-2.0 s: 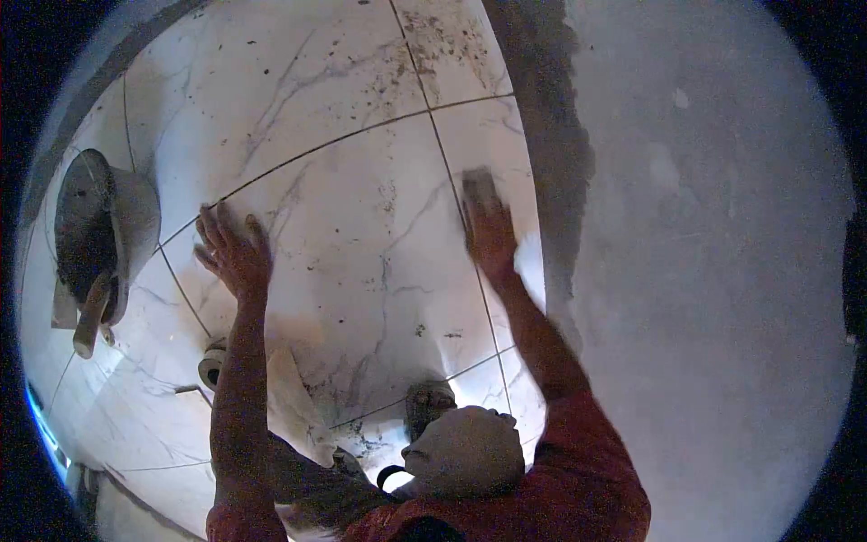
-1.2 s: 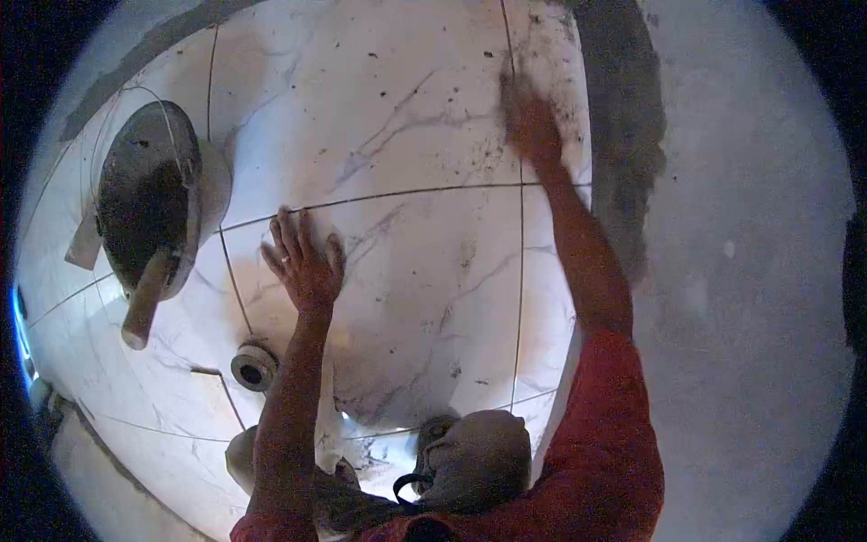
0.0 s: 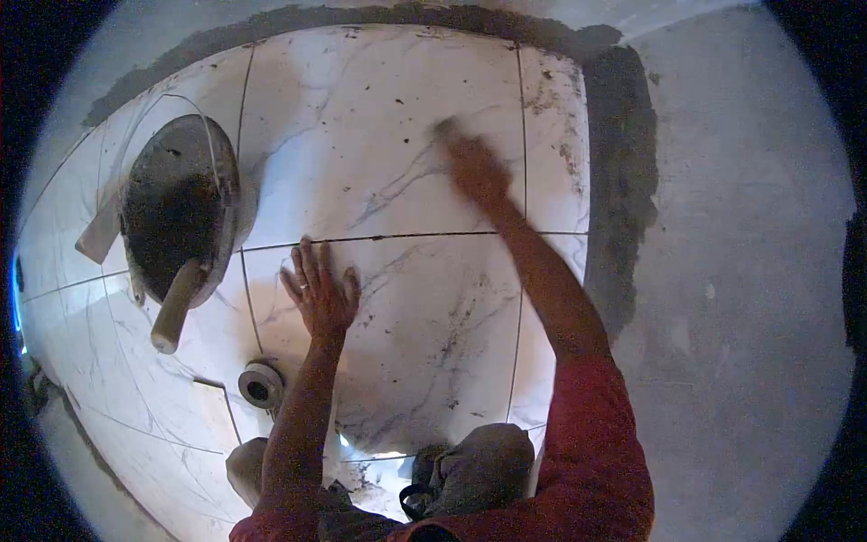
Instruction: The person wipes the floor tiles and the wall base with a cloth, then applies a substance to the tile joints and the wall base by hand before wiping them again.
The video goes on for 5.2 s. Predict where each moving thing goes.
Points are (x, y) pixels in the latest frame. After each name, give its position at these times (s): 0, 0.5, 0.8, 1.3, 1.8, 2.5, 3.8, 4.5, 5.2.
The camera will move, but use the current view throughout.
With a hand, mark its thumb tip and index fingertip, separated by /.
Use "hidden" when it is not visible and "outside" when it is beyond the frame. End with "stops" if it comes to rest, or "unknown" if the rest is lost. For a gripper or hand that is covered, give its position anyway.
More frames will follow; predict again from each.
small dirty gray wiping cloth: (450, 135) (576, 158) (550, 149) (575, 139) (579, 119) (570, 77) (561, 73) (530, 65) (509, 61)
right hand: (458, 162)/(450, 139) (556, 160)/(563, 144) (542, 162)/(545, 131) (565, 135)/(567, 111) (563, 120)/(570, 94) (562, 89)/(564, 66) (552, 74)/(557, 63) (514, 69)/(515, 59) (512, 63)/(513, 53)

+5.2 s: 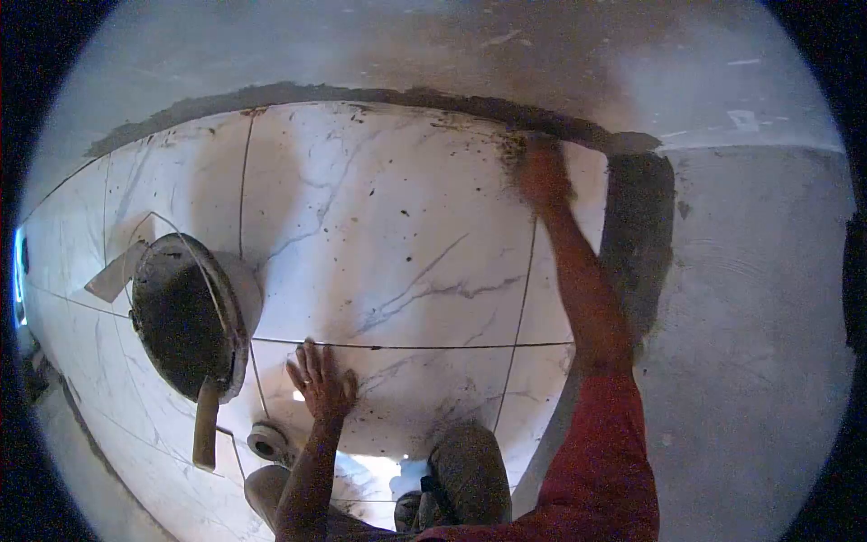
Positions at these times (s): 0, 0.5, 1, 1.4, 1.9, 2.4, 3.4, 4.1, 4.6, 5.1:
small dirty gray wiping cloth: (534, 149) (527, 229) (557, 174) (550, 170) (570, 187) (603, 179) (602, 172) (574, 336) (583, 330) (584, 237)
right hand: (536, 154)/(539, 139) (525, 237)/(522, 209) (551, 192)/(551, 168) (541, 180)/(540, 159) (562, 203)/(568, 179) (592, 187)/(597, 174) (595, 177)/(599, 177) (575, 336)/(589, 321) (566, 345)/(574, 328) (578, 243)/(589, 227)

